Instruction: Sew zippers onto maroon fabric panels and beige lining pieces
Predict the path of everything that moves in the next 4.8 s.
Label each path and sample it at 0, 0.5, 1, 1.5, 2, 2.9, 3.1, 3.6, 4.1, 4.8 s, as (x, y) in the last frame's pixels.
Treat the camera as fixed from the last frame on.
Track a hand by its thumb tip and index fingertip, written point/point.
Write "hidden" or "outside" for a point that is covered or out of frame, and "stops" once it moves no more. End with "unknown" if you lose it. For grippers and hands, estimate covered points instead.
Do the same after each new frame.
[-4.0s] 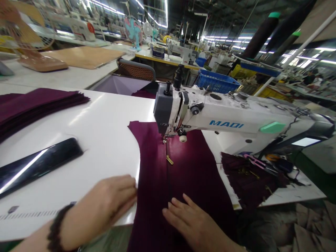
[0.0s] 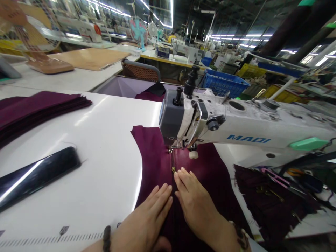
maroon fabric panel with zipper: (177, 203) (177, 201) (176, 194) (178, 191) (177, 184) (176, 173) (176, 168) (176, 161) (175, 157) (176, 154)
left hand: (166, 251)/(173, 200) (166, 240)/(174, 193) (166, 218)/(173, 181) (168, 216)/(172, 179) (168, 198)/(171, 169) (167, 202)/(173, 174) (168, 193)/(173, 167) (169, 182)/(173, 162) (170, 176)/(173, 161) (170, 168)/(172, 158)
right hand: (181, 190)/(173, 175) (180, 183)/(174, 168) (178, 168)/(172, 160) (177, 154)/(175, 159) unknown

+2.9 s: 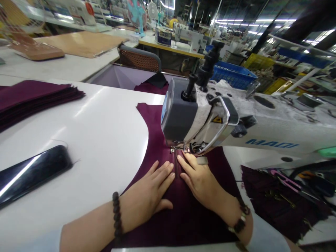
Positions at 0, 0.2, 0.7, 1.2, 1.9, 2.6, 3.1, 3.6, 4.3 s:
maroon fabric panel with zipper: (178, 175) (178, 169) (179, 162) (178, 157) (179, 153) (177, 155) (187, 171) (186, 170) (186, 168)
left hand: (169, 206)/(175, 176) (170, 196)/(175, 168) (171, 184)/(176, 163) (172, 178)/(176, 161) (173, 170)/(174, 159) (167, 168)/(173, 156) (175, 176)/(171, 160) (174, 192)/(171, 153) (177, 184)/(173, 150)
right hand: (184, 172)/(177, 157) (182, 166)/(177, 152) (183, 160)/(179, 161) (183, 155)/(178, 157) (184, 154)/(181, 155) (183, 152)/(179, 153) (180, 179)/(178, 171) (177, 170)/(177, 153) (175, 166)/(176, 151)

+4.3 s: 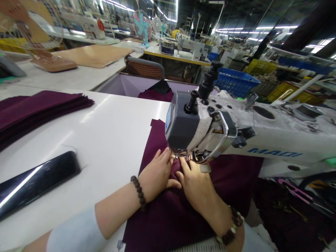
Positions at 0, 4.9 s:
pink thread snips: (297, 193) (258, 215)
right hand: (178, 173)/(180, 157) (254, 214)/(250, 211)

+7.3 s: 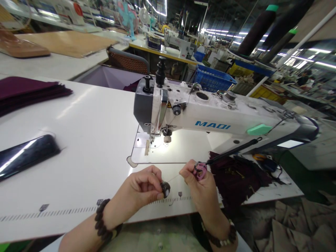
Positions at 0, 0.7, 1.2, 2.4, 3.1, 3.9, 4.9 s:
pink thread snips: (200, 171) (191, 171) (184, 170) (181, 155) (179, 152) stops
small metal bobbin case: (165, 189) (157, 176) (159, 171) (159, 154) stops
left hand: (165, 196)/(159, 195) (158, 180)/(158, 170) (158, 173)/(162, 172) (159, 157)/(162, 156) (159, 157)/(162, 159) (157, 158)/(160, 161) (156, 159)/(161, 161)
right hand: (182, 168)/(185, 181) (196, 161)/(186, 166) (175, 173)/(176, 167) (170, 155)/(172, 151) (170, 153)/(172, 149) (169, 155)/(169, 151) (168, 155)/(169, 152)

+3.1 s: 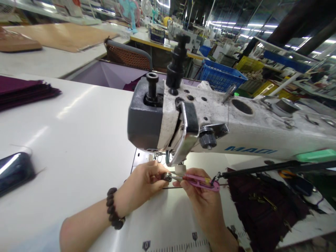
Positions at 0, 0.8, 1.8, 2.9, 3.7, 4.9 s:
pink thread snips: (195, 181) (194, 183) (195, 184) (194, 179) (191, 169) (190, 168)
left hand: (167, 181)/(170, 184) (165, 184)/(169, 189) (163, 186)/(170, 189) (166, 186)/(171, 187) (164, 181)/(164, 188) (163, 179)/(168, 180)
right hand: (183, 181)/(185, 175) (182, 184)/(182, 179) (181, 185)/(182, 181) (179, 182)/(177, 181) (177, 173)/(178, 172) (176, 172)/(178, 172)

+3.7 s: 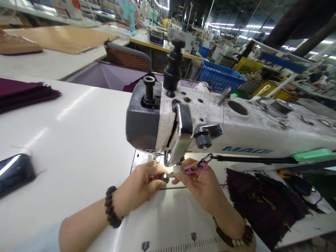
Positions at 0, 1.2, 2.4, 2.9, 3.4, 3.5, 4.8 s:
small metal bobbin case: (164, 178) (163, 176) (160, 172) stops
left hand: (163, 181)/(163, 189) (162, 180)/(167, 181) (157, 173)/(165, 171) (158, 173)/(164, 170) (159, 175)/(162, 179) (159, 175)/(163, 179) (159, 175)/(161, 177)

